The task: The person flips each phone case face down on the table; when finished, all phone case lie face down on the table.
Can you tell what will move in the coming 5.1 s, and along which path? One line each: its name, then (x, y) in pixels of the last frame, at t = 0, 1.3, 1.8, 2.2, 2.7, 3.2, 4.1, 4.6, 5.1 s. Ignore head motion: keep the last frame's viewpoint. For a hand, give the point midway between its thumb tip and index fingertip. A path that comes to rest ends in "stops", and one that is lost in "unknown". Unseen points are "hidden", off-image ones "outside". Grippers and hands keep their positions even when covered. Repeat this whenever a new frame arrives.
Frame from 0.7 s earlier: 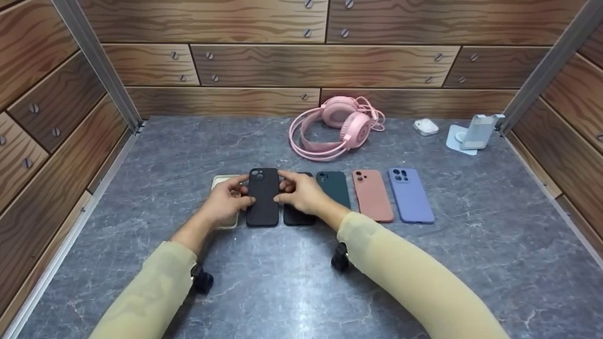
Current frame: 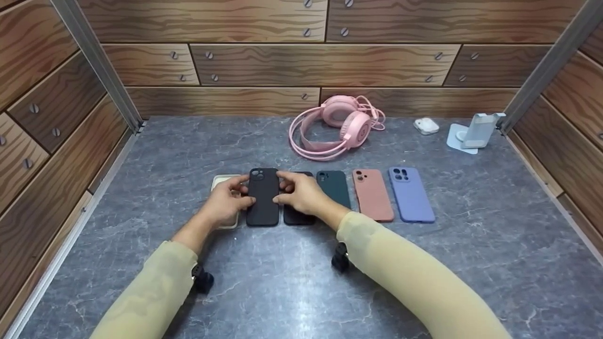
left hand: (262, 192) (235, 183) (222, 189) (223, 193) (225, 194) (222, 193) (225, 186) (229, 183) (236, 183)
right hand: (285, 190) (273, 184) (248, 190) (247, 194) (247, 200) (245, 207) (245, 206) (245, 197) (247, 186)

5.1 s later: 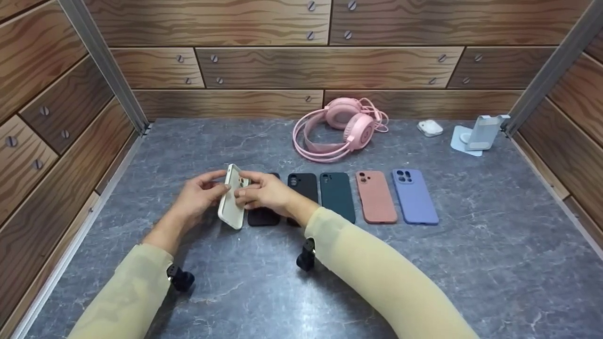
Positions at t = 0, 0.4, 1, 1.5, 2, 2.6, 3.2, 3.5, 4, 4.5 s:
left hand: (240, 184) (245, 187) (252, 189) (247, 190) (242, 188) (236, 189) stops

